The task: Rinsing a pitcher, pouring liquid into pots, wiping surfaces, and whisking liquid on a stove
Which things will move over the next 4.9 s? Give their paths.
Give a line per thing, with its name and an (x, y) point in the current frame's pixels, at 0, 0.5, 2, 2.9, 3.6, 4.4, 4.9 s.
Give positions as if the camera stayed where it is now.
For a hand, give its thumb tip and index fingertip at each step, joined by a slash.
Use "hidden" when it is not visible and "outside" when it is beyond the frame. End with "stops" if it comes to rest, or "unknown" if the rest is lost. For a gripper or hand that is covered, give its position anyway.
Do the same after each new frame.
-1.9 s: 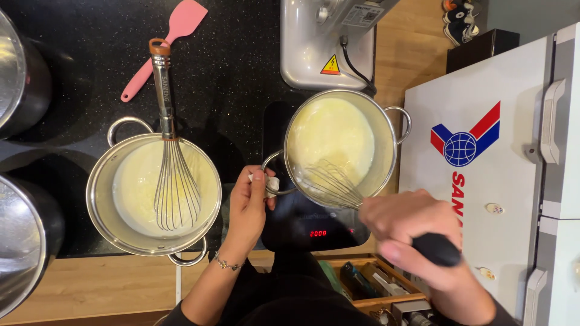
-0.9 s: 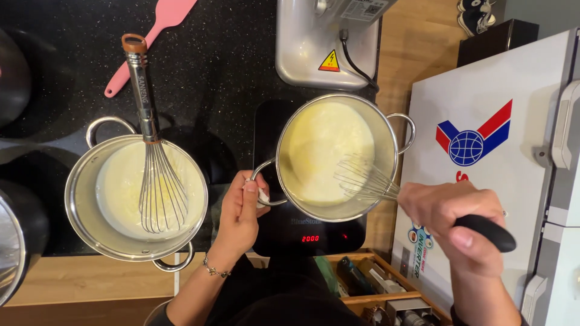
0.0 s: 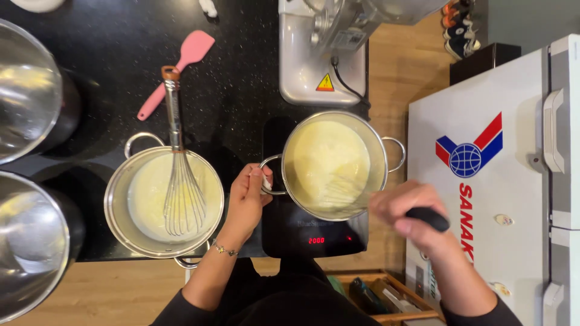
black-handled wire whisk: (376, 203) (372, 185) (360, 172) (383, 176) (371, 180) (385, 165) (356, 170)
crumpled white tissue: (266, 183) (262, 180) (249, 191) (307, 214) (292, 205) (281, 190) (255, 199)
left hand: (255, 168)/(270, 174) (255, 162)/(265, 170) (238, 179)/(252, 180) (304, 214)/(301, 213) (293, 207)/(283, 200) (281, 193)/(275, 184) (257, 205)/(248, 194)
right hand: (398, 226)/(411, 232) (406, 152)/(405, 179) (376, 145)/(384, 160) (388, 149)/(398, 173) (380, 152)/(392, 176) (388, 137)/(395, 161) (373, 143)/(383, 163)

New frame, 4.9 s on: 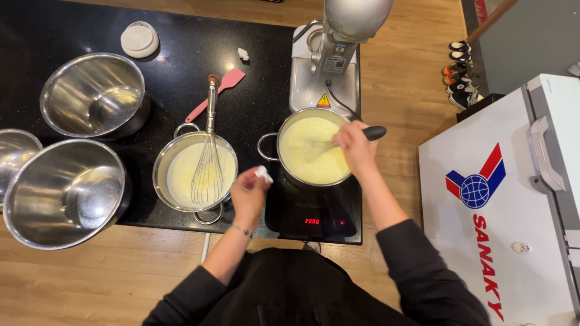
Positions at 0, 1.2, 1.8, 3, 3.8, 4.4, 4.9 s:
black-handled wire whisk: (339, 142) (341, 142) (342, 143) (347, 150) (344, 145) (351, 149) (341, 147)
crumpled white tissue: (263, 174) (253, 162) (256, 149) (257, 152) (234, 183) (230, 190) (231, 191)
left hand: (264, 178)/(258, 170) (246, 164)/(246, 153) (264, 139)/(265, 136) (264, 144)/(269, 136) (244, 173)/(250, 169) (241, 181)/(247, 176) (242, 182)/(248, 178)

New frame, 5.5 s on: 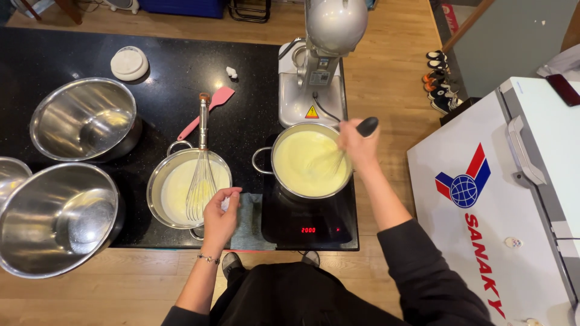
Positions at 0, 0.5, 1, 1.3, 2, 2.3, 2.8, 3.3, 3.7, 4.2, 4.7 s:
black-handled wire whisk: (342, 150) (341, 154) (337, 154) (343, 153) (331, 151) (333, 154) (331, 151) (348, 143) (335, 154) (336, 149) (350, 142)

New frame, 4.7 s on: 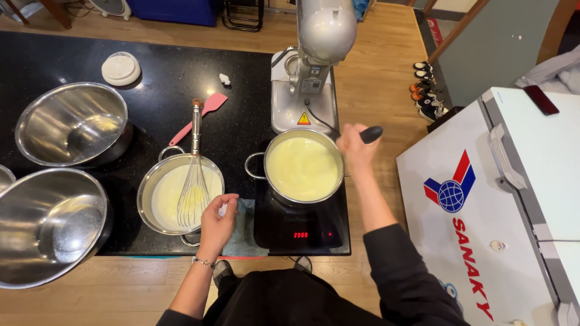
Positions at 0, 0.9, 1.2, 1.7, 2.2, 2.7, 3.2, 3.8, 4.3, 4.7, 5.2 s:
black-handled wire whisk: (343, 148) (329, 147) (324, 149) (339, 147) (329, 161) (322, 158) (335, 149) (331, 149) (328, 161) (335, 148) (325, 161)
crumpled white tissue: (222, 210) (245, 181) stops
left hand: (234, 202)/(239, 197) (257, 169)/(249, 161) (257, 170)/(250, 161) (257, 170)/(249, 162) (258, 170)/(246, 166) (258, 171)/(254, 170) stops

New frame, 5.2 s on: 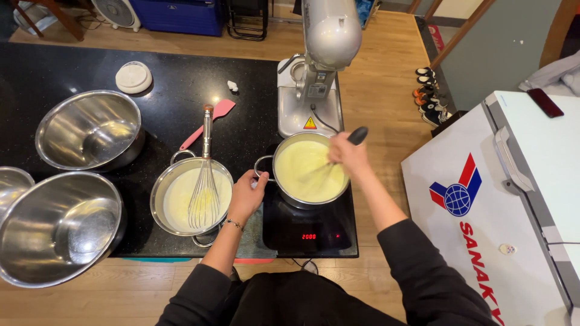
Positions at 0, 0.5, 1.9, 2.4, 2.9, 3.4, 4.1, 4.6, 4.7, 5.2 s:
black-handled wire whisk: (333, 161) (332, 152) (334, 160) (331, 152) (341, 158) (352, 153) (337, 154) (335, 165) (347, 160) (350, 154)
right hand: (335, 134)/(341, 147) (338, 133)/(343, 149) (333, 129)/(339, 144) (339, 129)/(342, 142) (346, 124)/(346, 139) (353, 129)/(354, 145) (344, 131)/(345, 150) (350, 132)/(347, 153) (356, 125)/(349, 149) (349, 134)/(354, 151)

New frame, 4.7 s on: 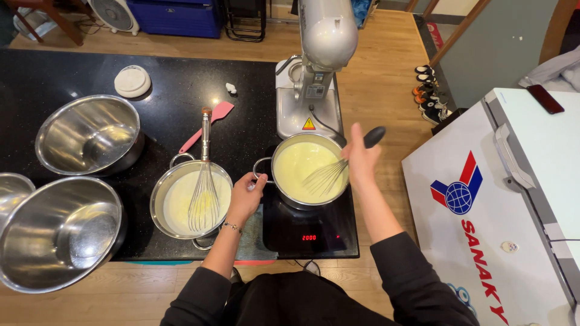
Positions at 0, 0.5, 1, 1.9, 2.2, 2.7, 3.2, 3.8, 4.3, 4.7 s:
black-handled wire whisk: (345, 161) (348, 155) (336, 167) (337, 164) (334, 163) (344, 150) (331, 157) (347, 162) (347, 154) (341, 157)
right hand: (353, 126)/(347, 150) (347, 135)/(352, 152) (340, 139)/(347, 153) (337, 135)/(346, 149) (337, 133)/(344, 149) (343, 127)/(347, 142) (339, 133)/(344, 153) (348, 133)/(354, 152) stops

